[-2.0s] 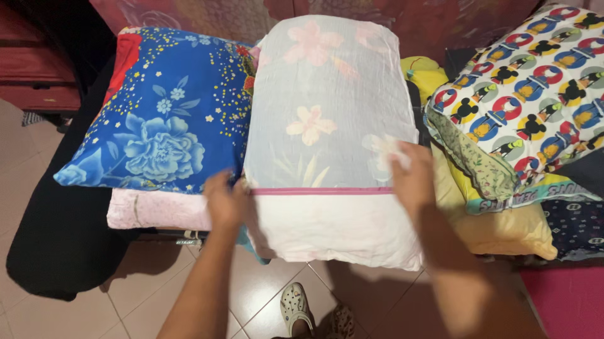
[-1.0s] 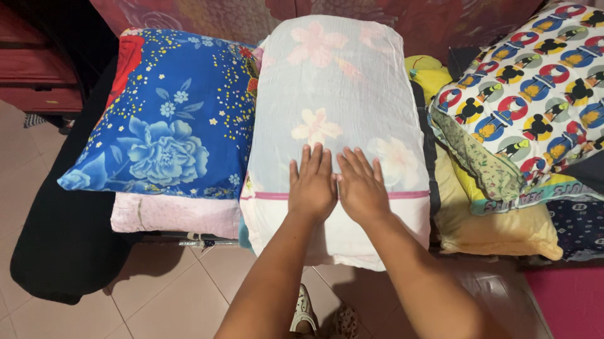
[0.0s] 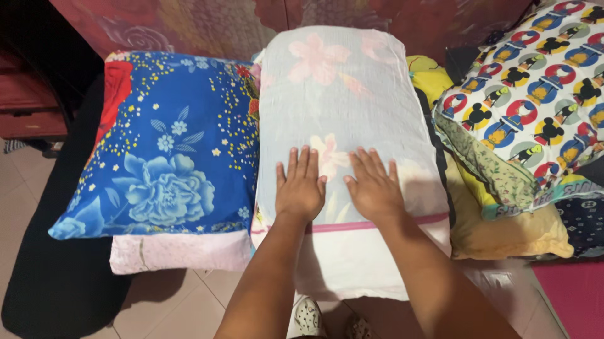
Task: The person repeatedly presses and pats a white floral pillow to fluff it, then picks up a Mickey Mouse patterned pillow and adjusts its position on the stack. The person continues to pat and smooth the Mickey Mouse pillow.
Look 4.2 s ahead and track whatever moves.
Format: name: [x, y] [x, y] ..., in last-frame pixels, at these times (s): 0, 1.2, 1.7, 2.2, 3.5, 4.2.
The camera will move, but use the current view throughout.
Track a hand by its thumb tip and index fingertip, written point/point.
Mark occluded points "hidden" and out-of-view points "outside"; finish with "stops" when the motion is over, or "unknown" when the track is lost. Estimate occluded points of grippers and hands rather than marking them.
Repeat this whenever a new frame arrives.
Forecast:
white floral pillow with pink stripe: [346, 158] [338, 151] [348, 154] [341, 149] [349, 148] [356, 144]
left hand: [323, 176]/[312, 149] [301, 156]/[296, 130] [325, 175]/[321, 142] [325, 161]/[323, 135] [319, 46]/[307, 35] [275, 46]/[262, 51]
right hand: [349, 179]/[355, 155] [318, 178]/[314, 155] [329, 155]/[327, 130] [334, 161]/[330, 134] [355, 51]/[356, 40] [410, 40]/[411, 54]

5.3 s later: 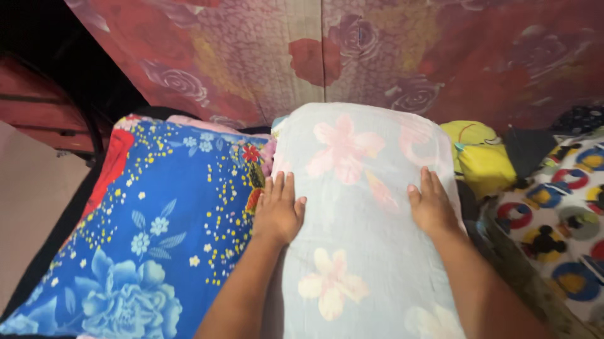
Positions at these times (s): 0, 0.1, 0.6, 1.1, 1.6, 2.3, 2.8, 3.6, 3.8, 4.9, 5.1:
white floral pillow with pink stripe: [363, 250] [363, 253] [349, 261] [344, 271] [347, 284] [340, 295] [348, 291] [345, 287] [350, 288] [353, 276] [354, 274]
left hand: [303, 198]/[287, 172] [302, 205]/[285, 179] [304, 265]/[297, 232] [316, 287]/[311, 250] [280, 309]/[274, 270] [282, 333]/[275, 293] [251, 316]/[248, 299] [326, 321]/[320, 284] [329, 322]/[321, 284] [398, 335]/[389, 292] [397, 334]/[389, 290]
right hand: [409, 185]/[426, 166] [409, 190]/[425, 172] [338, 271]/[346, 238] [350, 293]/[357, 264] [409, 327]/[424, 301] outside/[388, 321] outside/[350, 314] [356, 333]/[366, 299] [396, 329]/[409, 297] [434, 289]/[443, 275] [455, 296]/[456, 302]

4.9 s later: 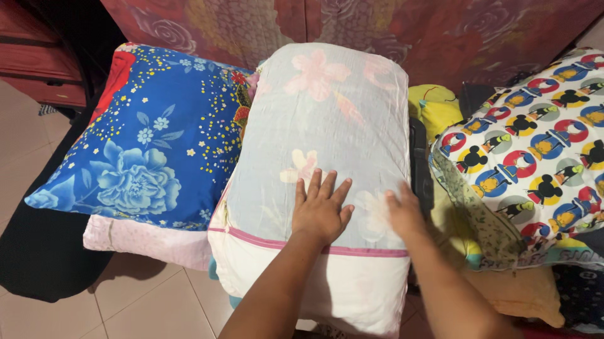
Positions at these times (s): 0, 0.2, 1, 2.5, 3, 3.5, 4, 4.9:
white floral pillow with pink stripe: [321, 177] [322, 177] [322, 182] [304, 181] [296, 182] [299, 175] [297, 175] [312, 179]
left hand: [351, 207]/[347, 180] [350, 207]/[347, 178] [322, 214]/[314, 181] [227, 240]/[225, 236] [227, 239]/[229, 214] [284, 240]/[285, 208] [284, 236]/[284, 203] [232, 245]/[229, 238]
right hand: [388, 193]/[397, 186] [405, 201]/[406, 211] [322, 214]/[319, 193] [309, 226]/[321, 200] [304, 225]/[313, 202] [306, 249]/[318, 224] [311, 237]/[321, 216] [395, 283]/[392, 274]

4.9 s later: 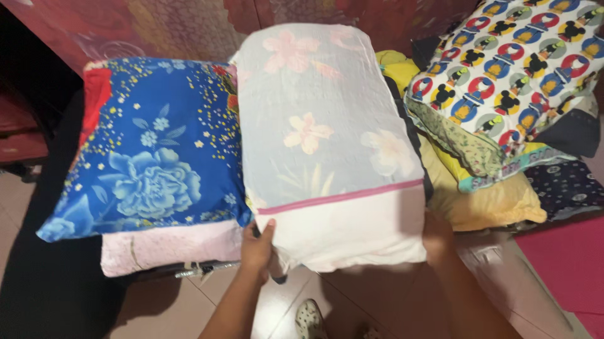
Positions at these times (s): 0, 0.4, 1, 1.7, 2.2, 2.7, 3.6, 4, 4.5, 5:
white floral pillow with pink stripe: [326, 143] [326, 134] [328, 135] [325, 146] [327, 143] [328, 149] [322, 151] [319, 150] [320, 148] [301, 139]
Mickey Mouse patterned pillow: [505, 80] [505, 80] [505, 80] [505, 80] [505, 80] [505, 80] [505, 80] [505, 80] [505, 80] [520, 66]
left hand: [271, 222]/[263, 220] [264, 227]/[265, 225] [277, 204]/[267, 184] [278, 181]/[256, 161] [314, 161]/[306, 141] [277, 157]/[258, 137] [307, 101]/[284, 86] [326, 110]/[311, 92] [286, 110]/[266, 88] [439, 133]/[436, 104]
right hand: [424, 212]/[417, 208] [435, 212]/[436, 220] [422, 169]/[416, 160] [383, 166]/[392, 143] [316, 157]/[317, 142] [343, 147]/[356, 124] [361, 104]/[367, 87] [339, 116]/[339, 97] [413, 133]/[414, 132] [456, 132]/[455, 135]

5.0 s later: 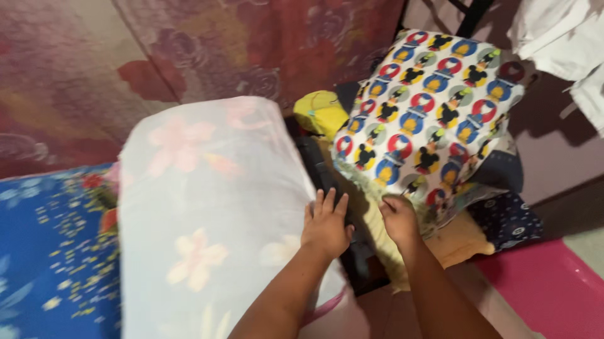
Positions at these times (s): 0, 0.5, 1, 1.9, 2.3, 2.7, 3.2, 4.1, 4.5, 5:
white floral pillow with pink stripe: [222, 235] [210, 220] stops
Mickey Mouse patterned pillow: [427, 122] [418, 106] [426, 111] [434, 68] [353, 45] [140, 55] [25, 130] [6, 198] [80, 229] [103, 200]
left hand: [353, 227]/[345, 192] [414, 148]/[401, 123] [409, 162]/[389, 142] [324, 133]/[307, 141] [240, 123]/[243, 109] outside outside outside outside outside
right hand: [380, 202]/[382, 203] [428, 162]/[438, 156] [435, 174]/[434, 179] outside outside outside outside [160, 198]/[156, 202] [171, 206]/[169, 213] [121, 148]/[130, 147]

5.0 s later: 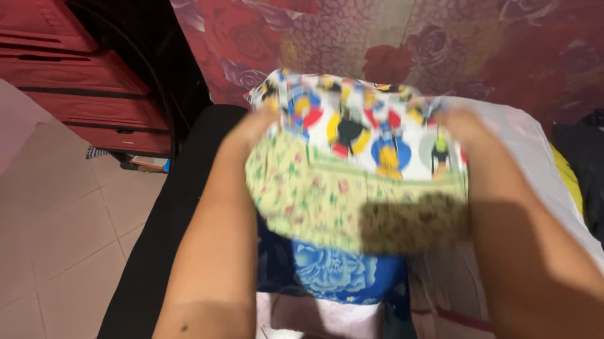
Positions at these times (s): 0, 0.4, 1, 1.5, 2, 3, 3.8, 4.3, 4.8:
Mickey Mouse patterned pillow: [357, 151] [391, 128] [352, 186] [349, 189] [352, 178] [349, 193] [354, 204] [350, 194] [354, 192]
left hand: [280, 116]/[279, 93] [256, 80]/[264, 47] [258, 130]/[265, 142] [286, 96]/[285, 98] [320, 99]/[296, 75] [337, 278]/[346, 240] [325, 265]/[308, 242] [251, 234]/[249, 221] [254, 219]/[254, 213]
right hand: [435, 116]/[433, 117] [478, 84]/[479, 67] [467, 179]/[448, 190] [423, 141]/[425, 149] [418, 133]/[431, 134] [373, 288]/[383, 235] [494, 284]/[490, 287] [464, 298]/[460, 297] outside/[319, 313]

